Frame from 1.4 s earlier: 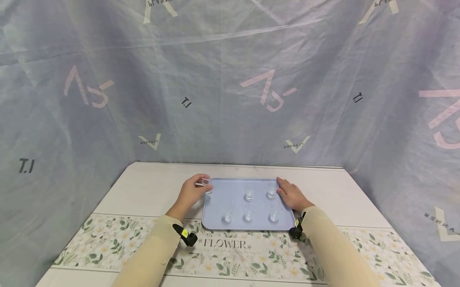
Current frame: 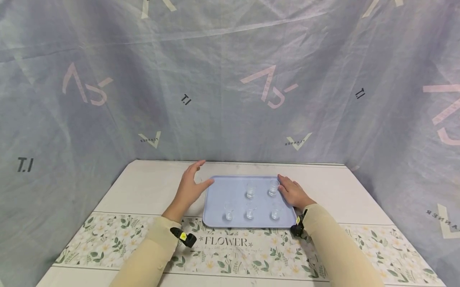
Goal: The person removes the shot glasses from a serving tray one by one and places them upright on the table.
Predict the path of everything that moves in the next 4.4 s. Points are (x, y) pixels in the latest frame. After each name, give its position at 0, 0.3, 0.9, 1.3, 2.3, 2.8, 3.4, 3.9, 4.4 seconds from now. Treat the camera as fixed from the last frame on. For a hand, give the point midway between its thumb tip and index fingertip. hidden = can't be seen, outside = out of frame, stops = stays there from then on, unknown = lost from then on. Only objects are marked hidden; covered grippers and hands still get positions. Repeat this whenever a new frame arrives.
clear shot glass: (229, 214) (229, 214) (229, 214) (228, 211) (212, 192) (187, 179) (175, 183) (175, 184) hidden
left hand: (209, 171) (223, 185) (234, 207) (234, 210) (216, 190) (191, 175) (177, 179) (177, 180) (189, 161)

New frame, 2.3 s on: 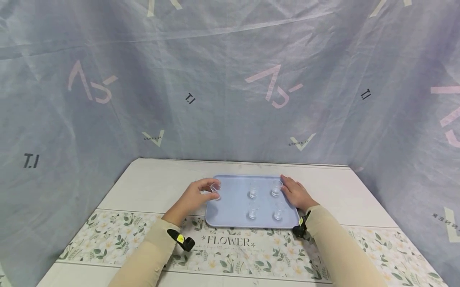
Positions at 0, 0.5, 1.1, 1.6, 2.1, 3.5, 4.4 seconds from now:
clear shot glass: (216, 191) (190, 178) (178, 182) (178, 183) hidden (177, 184) (177, 184)
left hand: (220, 190) (194, 174) (180, 177) (180, 179) (192, 160) (249, 179) (257, 187)

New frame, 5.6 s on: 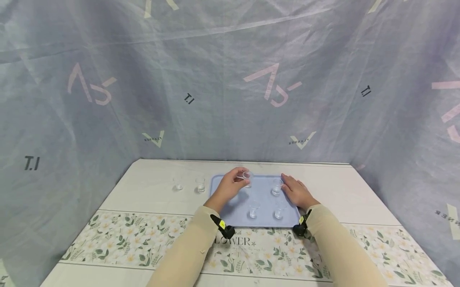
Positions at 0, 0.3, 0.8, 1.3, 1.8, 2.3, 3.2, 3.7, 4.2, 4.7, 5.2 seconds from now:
clear shot glass: (247, 180) (236, 177) (211, 178) (199, 188) (198, 197) stops
left hand: (250, 176) (239, 173) (214, 174) (201, 184) (199, 194) (200, 194) (223, 179) (240, 186) (250, 196) (255, 202) (258, 206)

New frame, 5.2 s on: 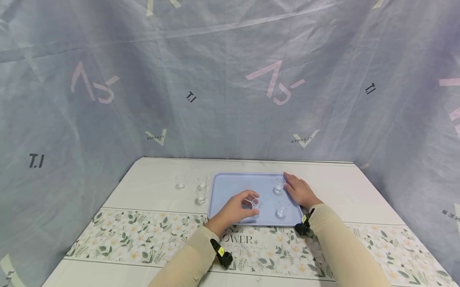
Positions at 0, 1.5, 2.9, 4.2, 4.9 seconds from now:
clear shot glass: (254, 208) (221, 184) (174, 194) stops
left hand: (260, 204) (224, 180) (175, 189) (179, 165) (237, 172)

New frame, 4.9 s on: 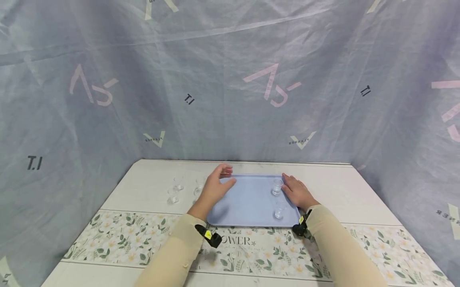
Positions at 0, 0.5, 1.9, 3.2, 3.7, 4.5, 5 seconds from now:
clear shot glass: (276, 188) (276, 188) (274, 190) (213, 198) (196, 204) (197, 210) (198, 209)
left hand: (235, 173) (265, 179) (277, 184) (217, 195) (199, 202) (199, 206) (209, 181)

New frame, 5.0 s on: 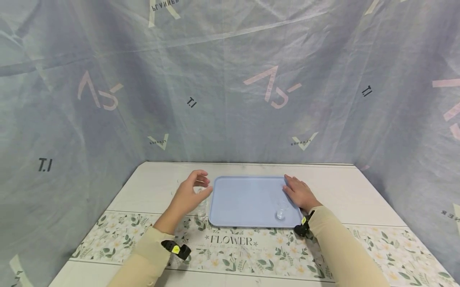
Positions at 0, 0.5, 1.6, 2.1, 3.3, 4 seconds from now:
clear shot glass: (280, 214) (280, 214) (280, 211) (274, 204) (173, 204) (171, 210)
left hand: (211, 182) (248, 185) (287, 207) (278, 201) (177, 200) (174, 208)

